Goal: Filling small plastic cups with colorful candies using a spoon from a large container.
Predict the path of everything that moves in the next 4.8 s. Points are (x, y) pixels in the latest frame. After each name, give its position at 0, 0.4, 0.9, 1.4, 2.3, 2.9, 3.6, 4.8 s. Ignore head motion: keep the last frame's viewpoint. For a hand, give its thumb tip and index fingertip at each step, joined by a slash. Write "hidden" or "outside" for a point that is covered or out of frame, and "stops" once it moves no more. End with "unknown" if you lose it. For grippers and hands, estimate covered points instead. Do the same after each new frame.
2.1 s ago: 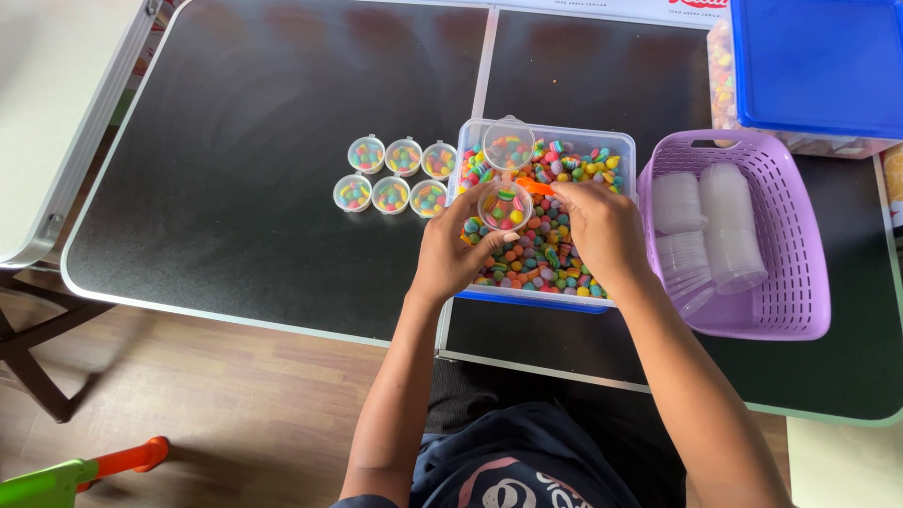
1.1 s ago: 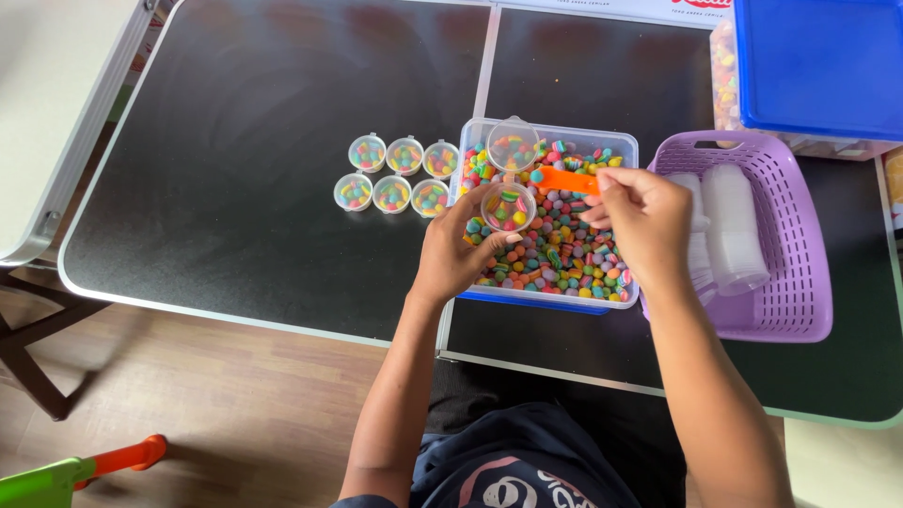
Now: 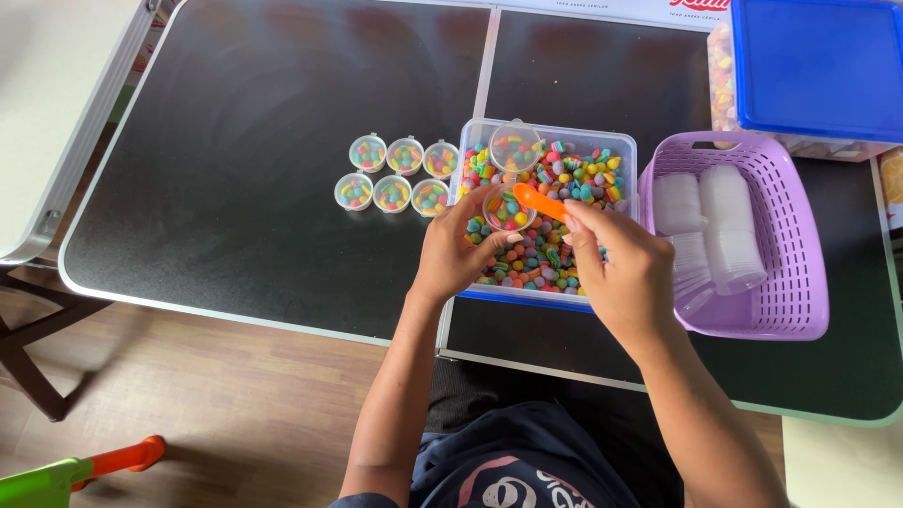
small clear plastic cup with hinged lid: (509, 209) (509, 208) (509, 208) (509, 210) (570, 261) (558, 268) (556, 275) (559, 276)
orange plastic spoon: (545, 205) (561, 202) (589, 266) (588, 273) (617, 291) (643, 307) stops
left hand: (524, 235)/(500, 181) (522, 234)/(497, 182) (522, 235)/(498, 183) (524, 239)/(501, 184) (573, 291)/(567, 240) (570, 295)/(555, 236) (559, 309)/(564, 235) (549, 289)/(550, 259)
right hand: (574, 220)/(566, 202) (592, 226)/(589, 205) (620, 275)/(619, 272) (610, 285)/(613, 285) (613, 318)/(583, 222) (548, 270)/(544, 254) (539, 284)/(544, 261) (545, 282)/(550, 261)

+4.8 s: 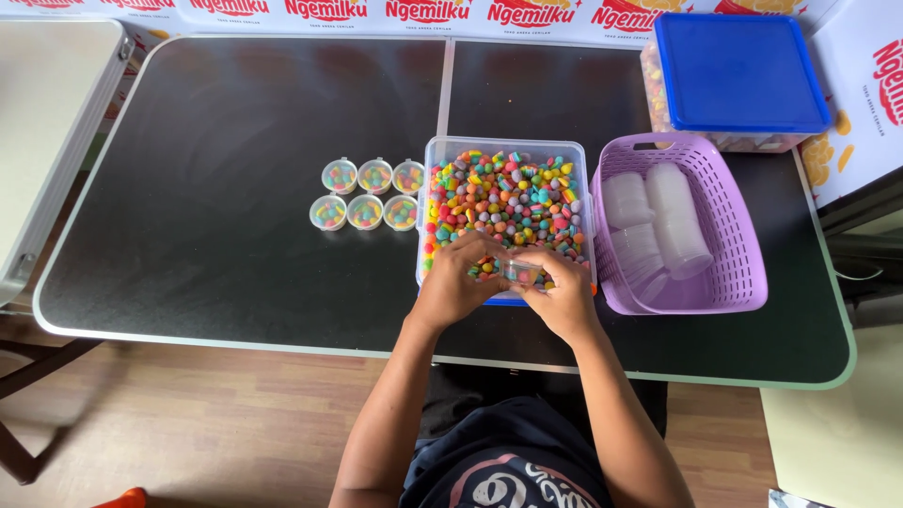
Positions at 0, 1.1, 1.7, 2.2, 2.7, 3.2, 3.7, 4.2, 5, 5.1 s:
small clear plastic cup with hinged lid: (521, 272) (524, 272) (524, 271) (523, 274) (517, 272) (520, 271) (515, 269) (513, 269) (506, 250) (480, 237)
left hand: (513, 285)/(510, 256) (512, 283)/(511, 258) (511, 276)/(515, 255) (508, 277)/(517, 257) (523, 293)/(524, 256) (515, 281)/(517, 256) (514, 277)/(511, 260) (513, 278)/(509, 262) (522, 281)/(507, 243) (500, 255)/(475, 231)
right hand: (510, 281)/(511, 259) (512, 274)/(515, 257) (517, 269)/(520, 260) (514, 268)/(514, 259) (509, 276)/(512, 260) (514, 272)/(521, 253) (509, 274)/(518, 257) (511, 275)/(514, 259) (521, 265)/(535, 223) (513, 262)/(532, 223)

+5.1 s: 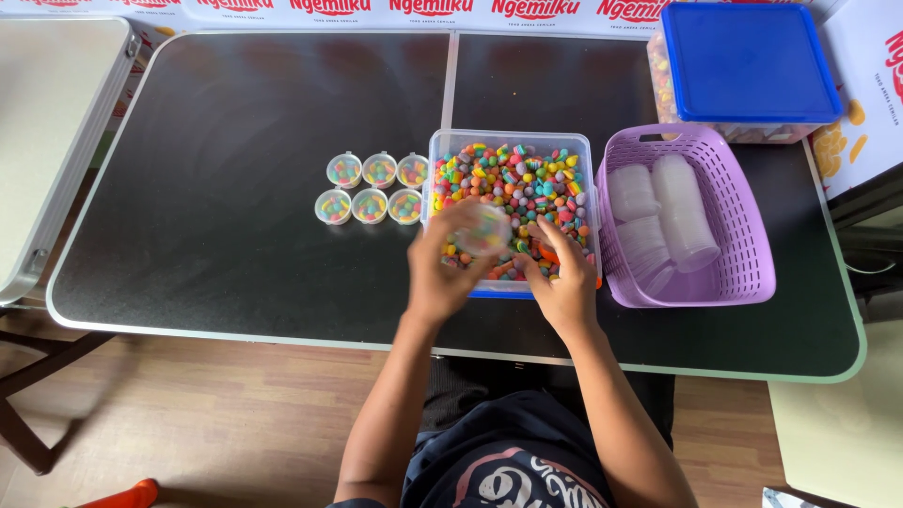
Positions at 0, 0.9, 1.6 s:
small clear plastic cup with hinged lid: (484, 230) (398, 243) (400, 243)
left hand: (504, 248)/(479, 224) (418, 259)/(391, 227) (417, 260)/(382, 219)
right hand: (518, 255)/(536, 216) (510, 255)/(521, 231) (508, 266)/(516, 241)

